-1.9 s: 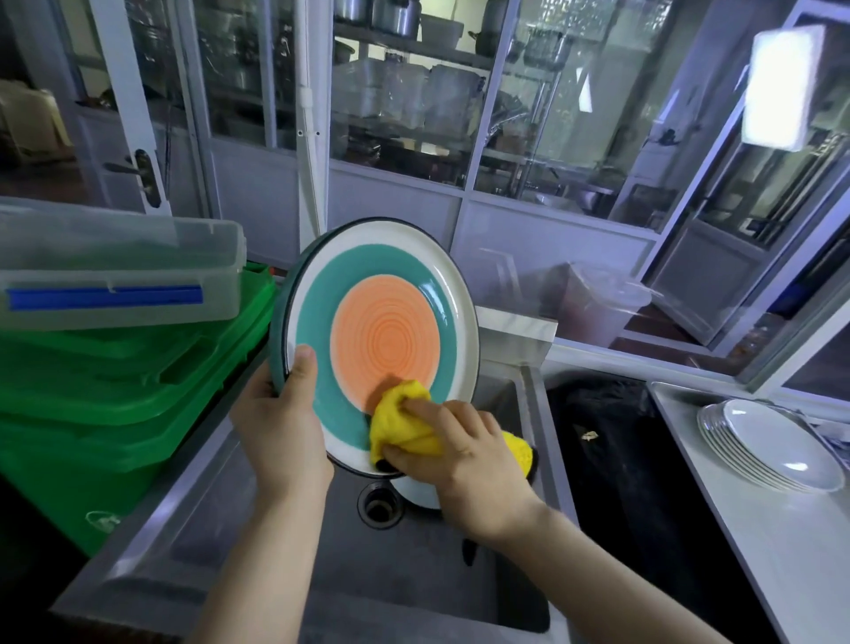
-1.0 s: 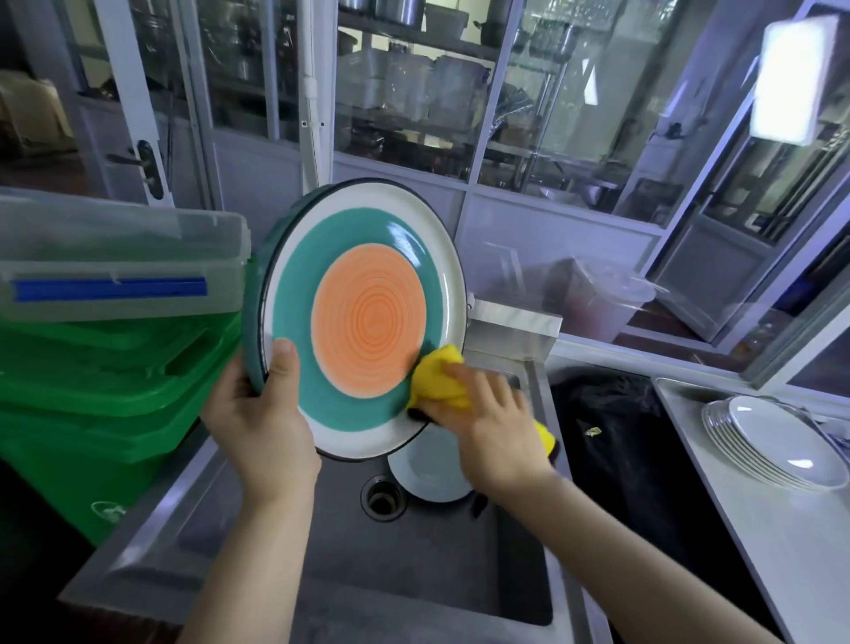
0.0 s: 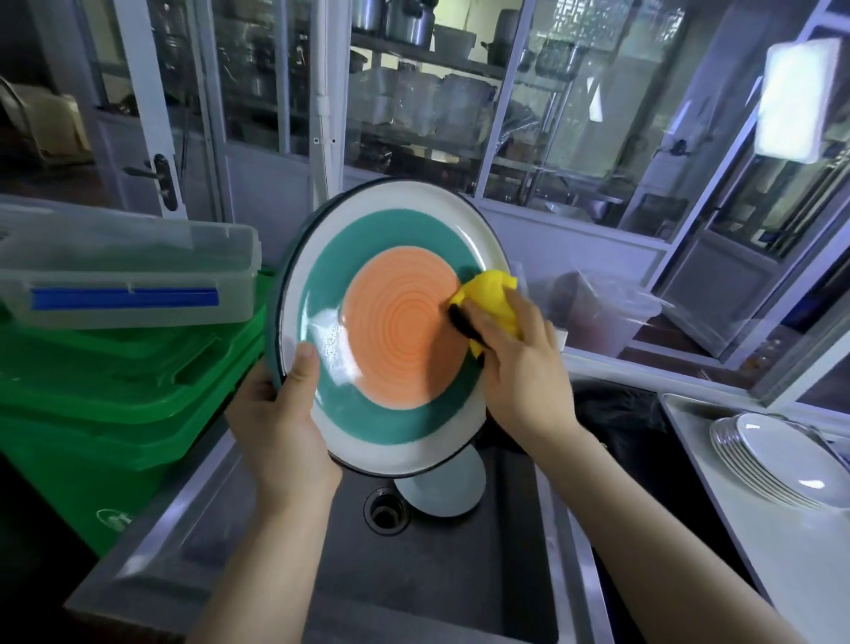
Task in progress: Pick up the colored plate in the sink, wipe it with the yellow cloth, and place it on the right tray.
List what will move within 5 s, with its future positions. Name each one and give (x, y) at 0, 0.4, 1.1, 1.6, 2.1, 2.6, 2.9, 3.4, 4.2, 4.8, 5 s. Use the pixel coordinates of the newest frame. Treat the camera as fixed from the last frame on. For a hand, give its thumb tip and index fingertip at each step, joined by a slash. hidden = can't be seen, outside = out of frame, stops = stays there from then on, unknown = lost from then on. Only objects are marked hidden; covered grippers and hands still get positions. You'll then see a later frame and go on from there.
teal and orange plate: (397, 328) (390, 340) (427, 386) (383, 363) (372, 345) (467, 367) (454, 350) (465, 342) (421, 333) (433, 416) (444, 401)
yellow cloth with black trim: (487, 305) (357, 407) (378, 350) (530, 364) (443, 424) (468, 444) (463, 454) (503, 468) (547, 320) (550, 353) (521, 396)
left hand: (315, 345)/(321, 349) (306, 355)/(322, 353) (345, 364)/(357, 383) (294, 362)/(308, 382) (310, 362)/(312, 378) (432, 403)/(466, 350) (460, 399)/(474, 359) (374, 321)/(389, 325) (400, 363)/(376, 367) (420, 433)/(373, 440) (422, 426)/(373, 421)
right hand: (495, 346)/(462, 299) (392, 456)/(330, 425) (382, 390)/(344, 352) (496, 369)/(486, 364) (437, 406)/(415, 361) (565, 322)/(464, 323) (512, 357)/(479, 349) (548, 365)/(536, 347) (547, 299)/(551, 272) (511, 300)/(485, 313) (541, 301)/(503, 300)

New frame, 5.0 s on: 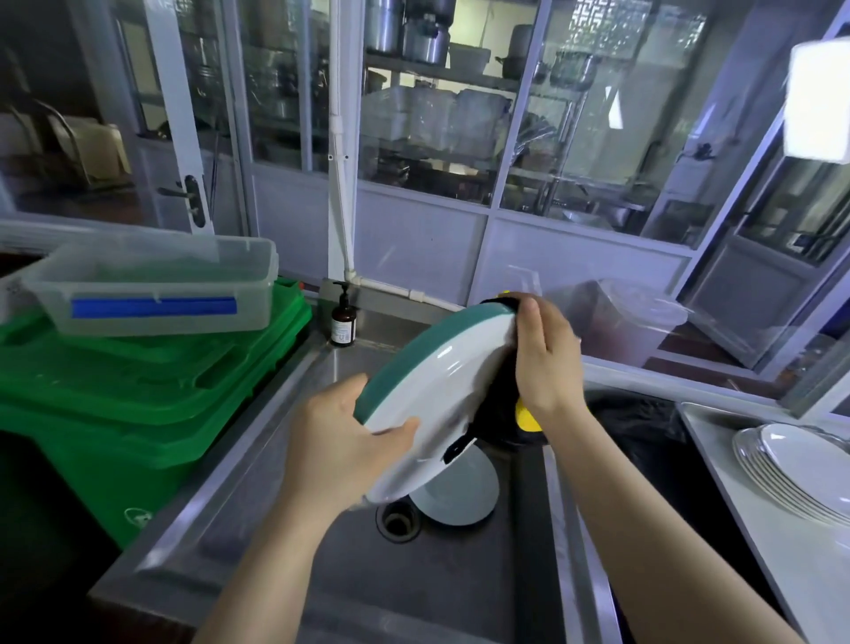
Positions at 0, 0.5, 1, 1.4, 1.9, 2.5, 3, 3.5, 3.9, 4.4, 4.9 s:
teal and orange plate: (436, 398) (406, 448) (403, 439) (407, 414) (389, 360) (431, 359) (476, 336) (462, 292) (467, 311) (474, 275) (458, 241)
yellow cloth with black trim: (515, 396) (432, 360) (482, 416) (530, 422) (508, 460) (545, 421) (594, 393) (577, 395) (602, 374) (604, 337) (553, 360)
left hand: (412, 422)/(368, 417) (396, 435)/(351, 436) (396, 438)/(361, 438) (361, 438)/(350, 396) (307, 397)/(302, 361) (428, 356)/(389, 279) (490, 320)/(428, 279) (340, 263)/(353, 273) (372, 320)/(367, 301) (376, 303)/(371, 275) (373, 289)/(362, 263)
right hand: (532, 302)/(498, 303) (427, 359)/(406, 343) (406, 385)/(431, 332) (489, 330)/(488, 327) (479, 376)/(472, 353) (478, 375)/(502, 355) (530, 341)/(548, 305) (566, 299)/(565, 273) (570, 280)/(565, 258) (610, 222)/(615, 219) (476, 315)/(498, 259)

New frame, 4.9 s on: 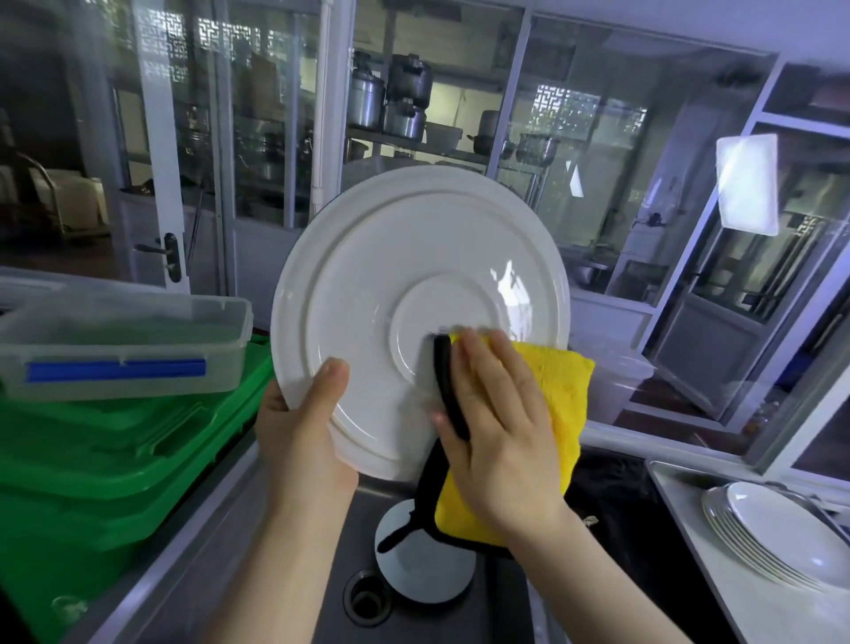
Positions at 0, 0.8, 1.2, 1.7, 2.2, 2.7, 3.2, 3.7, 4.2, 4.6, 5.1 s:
teal and orange plate: (422, 323) (401, 374) (424, 408) (420, 418) (408, 415) (399, 399) (386, 377) (402, 381) (424, 385) (415, 396) (403, 389)
yellow cloth with black trim: (511, 438) (439, 472) (441, 436) (435, 460) (466, 451) (490, 456) (484, 486) (511, 455) (466, 461) (448, 454) (456, 436)
left hand: (341, 368)/(332, 342) (321, 413)/(310, 388) (355, 440)/(346, 419) (354, 445)/(343, 427) (355, 433)/(337, 419) (335, 423)/(322, 410) (310, 413)/(315, 381) (330, 425)/(322, 383) (367, 429)/(354, 402) (349, 432)/(340, 410) (342, 428)/(333, 412)
right hand: (439, 394)/(460, 340) (383, 482)/(383, 394) (398, 435)/(380, 340) (398, 461)/(369, 372) (428, 439)/(432, 359) (462, 432)/(475, 358) (491, 440)/(495, 384) (528, 372)/(544, 316) (420, 407)/(442, 348) (377, 442)/(397, 401) (414, 436)/(408, 376)

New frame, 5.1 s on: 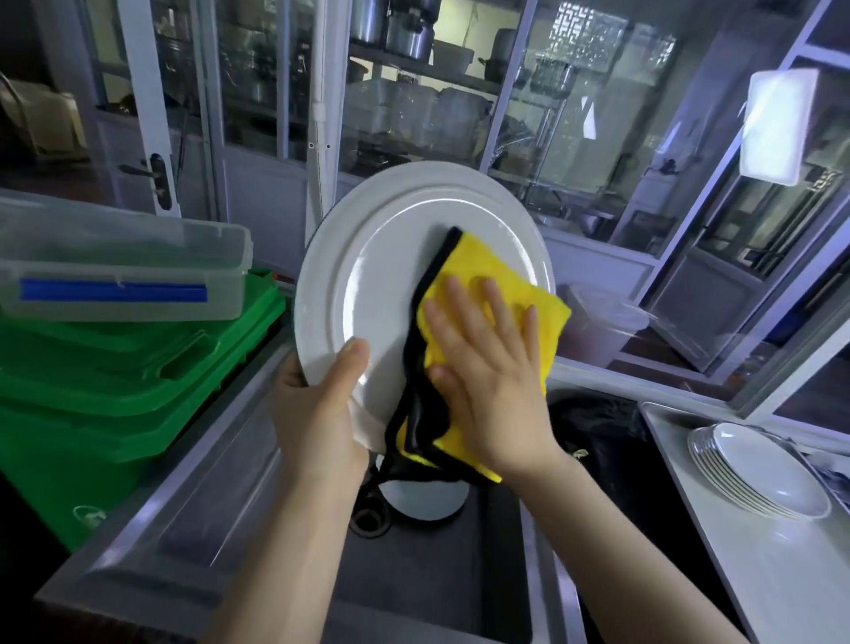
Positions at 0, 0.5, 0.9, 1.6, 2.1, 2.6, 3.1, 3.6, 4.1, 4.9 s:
teal and orange plate: (425, 308) (448, 344) (440, 336) (435, 297) (460, 277) (462, 201) (455, 278) (459, 374) (466, 390) (447, 449)
yellow cloth with black trim: (478, 356) (465, 367) (515, 385) (543, 379) (603, 328) (553, 326) (544, 357) (566, 386) (556, 402) (575, 631)
left hand: (361, 345)/(352, 329) (402, 354)/(384, 341) (379, 358)/(369, 341) (375, 357)/(369, 338) (390, 263)/(361, 230) (359, 192)/(358, 200) (391, 311)/(419, 312) (377, 335)/(434, 361) (422, 428)/(435, 416) (398, 486)/(410, 473)
right hand: (434, 355)/(431, 295) (403, 399)/(424, 303) (535, 323)/(564, 289) (525, 333)/(537, 303) (566, 296)/(580, 241) (566, 261)/(561, 247) (527, 309)/(543, 282) (516, 404)/(513, 374) (569, 411)/(556, 406) (577, 637)/(563, 583)

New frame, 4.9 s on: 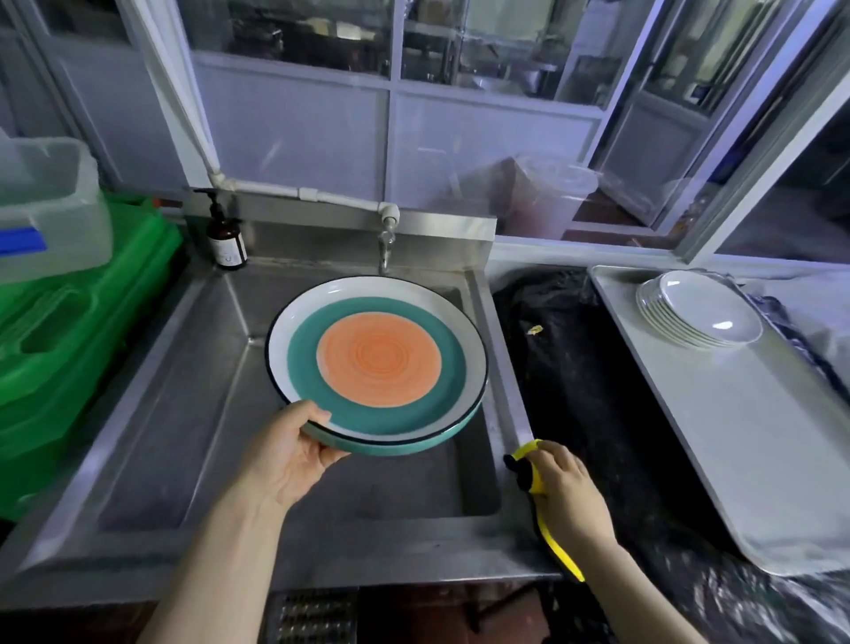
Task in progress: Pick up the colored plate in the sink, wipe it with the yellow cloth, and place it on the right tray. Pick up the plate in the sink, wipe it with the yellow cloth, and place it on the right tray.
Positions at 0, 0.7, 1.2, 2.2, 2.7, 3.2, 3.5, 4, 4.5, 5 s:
teal and orange plate: (379, 363) (387, 382) (465, 402) (765, 446) (743, 429) (734, 419) stops
yellow cloth with black trim: (538, 491) (537, 537) stops
left hand: (331, 414)/(340, 397) (330, 422)/(341, 403) (426, 432)/(435, 408) (599, 372)/(608, 359) (595, 378)/(605, 367) (602, 378)/(615, 367) (572, 379)/(586, 368) (367, 382)/(382, 368) (258, 404)/(273, 388) (307, 408)/(315, 398)
right hand: (539, 498)/(523, 457) (508, 445)/(498, 443) (534, 462)/(526, 439) (798, 495)/(796, 489) (761, 479)/(758, 481) (750, 462)/(734, 479) (735, 449)/(712, 447) (545, 423)/(528, 417) (436, 399)/(427, 398) (423, 411)/(423, 410)

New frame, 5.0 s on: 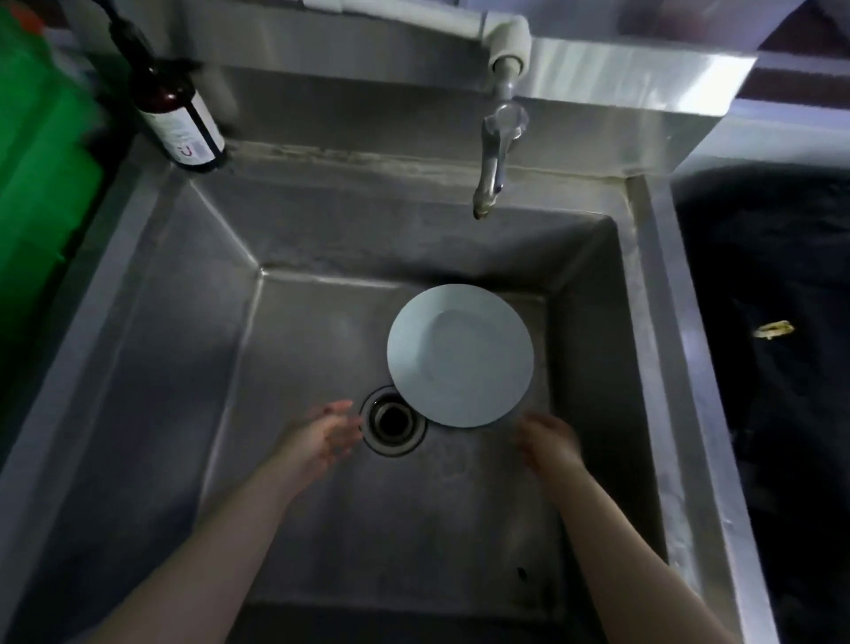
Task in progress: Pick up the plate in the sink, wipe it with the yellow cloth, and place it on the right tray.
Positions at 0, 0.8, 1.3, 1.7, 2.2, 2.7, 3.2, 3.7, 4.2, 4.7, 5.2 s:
pale blue plate: (460, 355) (460, 355) (433, 364) (379, 344) hidden hidden hidden hidden hidden hidden hidden
left hand: (341, 420)/(352, 404) (405, 369)/(405, 358) (354, 393)/(352, 374) (239, 397)/(213, 371) unknown
right hand: (520, 426)/(518, 420) (523, 357)/(515, 357) (505, 359)/(508, 372) (540, 387)/(574, 351) unknown

